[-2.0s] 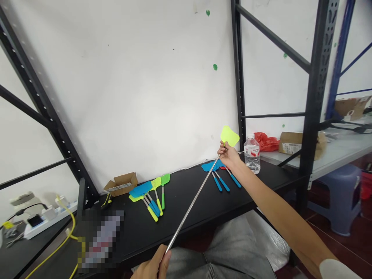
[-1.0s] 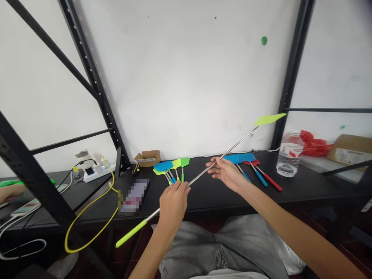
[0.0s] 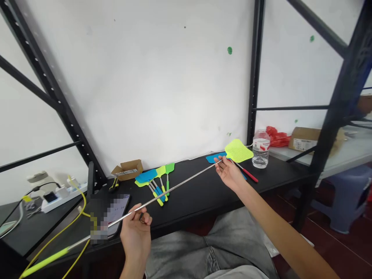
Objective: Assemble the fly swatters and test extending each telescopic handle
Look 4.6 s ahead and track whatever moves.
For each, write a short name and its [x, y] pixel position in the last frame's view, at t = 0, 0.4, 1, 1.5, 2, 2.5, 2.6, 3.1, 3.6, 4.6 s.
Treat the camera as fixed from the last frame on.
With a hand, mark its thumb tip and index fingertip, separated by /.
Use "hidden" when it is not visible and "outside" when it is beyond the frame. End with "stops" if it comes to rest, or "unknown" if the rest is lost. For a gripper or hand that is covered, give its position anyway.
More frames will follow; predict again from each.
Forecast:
neon yellow telescopic fly swatter: [157, 198] [171, 194] [178, 189] [178, 192] [185, 188] [204, 180] [202, 180] [212, 179] [198, 184] [200, 186]
left hand: [135, 210]/[140, 207] [126, 212]/[131, 213] [110, 216]/[116, 225] [128, 212]/[131, 225] [133, 212]/[141, 217] [138, 212]/[142, 222] [141, 211]/[145, 219] [157, 210]/[161, 218] [164, 209]/[170, 213] [185, 216]/[189, 232]
right hand: [222, 157]/[221, 158] [246, 149]/[241, 149] [251, 146]/[250, 144] [239, 148]/[237, 147] [239, 150]/[237, 149] [251, 146]/[248, 145] [242, 147]/[237, 147] [253, 143]/[246, 144] [223, 156]/[213, 159] [206, 180]/[195, 181]

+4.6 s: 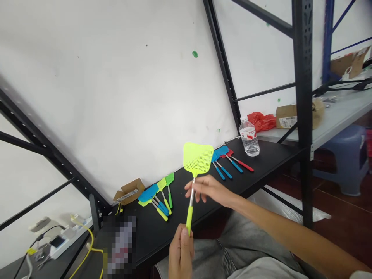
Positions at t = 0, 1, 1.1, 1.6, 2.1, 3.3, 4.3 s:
neon yellow telescopic fly swatter: [192, 194] [209, 167] [209, 166] [205, 170] [205, 168] stops
green telescopic fly swatter: [169, 189] [169, 189] [169, 189] [169, 189] [174, 189] [200, 182] [192, 184]
left hand: [185, 228]/[192, 242] [203, 239]/[208, 236] [204, 240]/[208, 237] [189, 227]/[192, 223] [176, 205]/[177, 201] [190, 198]/[192, 196] [195, 200]/[194, 204]
right hand: [195, 187]/[187, 191] [214, 179]/[209, 173] [213, 180]/[209, 176] [211, 180]/[208, 179] [208, 180]/[206, 178] [202, 170]/[198, 178] [200, 180]/[194, 180]

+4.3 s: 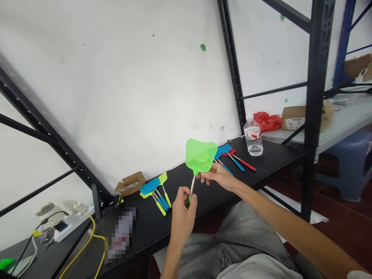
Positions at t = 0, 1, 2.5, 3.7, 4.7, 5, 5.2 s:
green telescopic fly swatter: [194, 180] [198, 183] [200, 190] [201, 199] [197, 196] [200, 193] [207, 190]
left hand: [195, 195]/[195, 199] [200, 195]/[202, 197] [204, 193]/[207, 204] [202, 215]/[207, 228] [201, 217]/[209, 227] [204, 216]/[212, 225] [211, 220]/[220, 229]
right hand: [202, 176]/[196, 176] [197, 176]/[194, 180] [200, 172]/[199, 183] [199, 173]/[196, 182] [194, 186]/[193, 193] [197, 175]/[199, 181] [204, 164]/[204, 170]

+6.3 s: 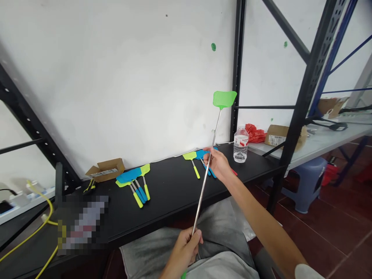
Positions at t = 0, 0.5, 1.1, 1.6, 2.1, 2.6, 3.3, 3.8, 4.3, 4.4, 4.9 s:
green telescopic fly swatter: [204, 183] [220, 183] [213, 173] [192, 172] [205, 163] [213, 168] [209, 181] [185, 194] [196, 192] [195, 192] [189, 197]
left hand: [200, 230]/[201, 243] [200, 233]/[199, 251] [201, 234]/[197, 243] [202, 231]/[195, 230] [198, 229]/[196, 241] [195, 229]/[190, 250] [196, 227]/[190, 246] [190, 222]/[187, 243] [192, 225]/[186, 245] stops
right hand: [212, 147]/[206, 150] [242, 134]/[239, 146] [227, 141]/[223, 157] [193, 171]/[190, 189] [209, 153]/[206, 166] [219, 148]/[218, 163] [219, 146]/[212, 148] [191, 170]/[187, 184] [217, 147]/[208, 145] [210, 152]/[206, 148] [195, 163]/[192, 157]

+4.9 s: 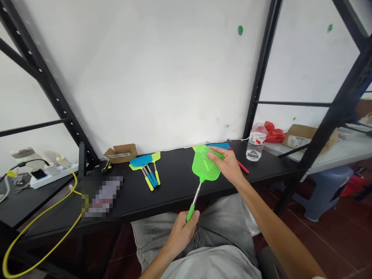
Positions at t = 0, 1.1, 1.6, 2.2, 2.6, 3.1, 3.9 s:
green telescopic fly swatter: [199, 186] [181, 179] [182, 188] [184, 193] [193, 181] [191, 177] [195, 172]
left hand: [200, 211]/[193, 230] [184, 197]/[181, 206] [181, 196]/[185, 213] [187, 201]/[186, 221] [187, 201]/[190, 215] [187, 203]/[192, 213] [190, 204]/[196, 211]
right hand: [209, 154]/[206, 148] [189, 182]/[185, 173] [186, 210]/[177, 191] [199, 243]/[189, 210] [197, 211]/[192, 185] [194, 203]/[190, 188] [198, 205]/[206, 202]

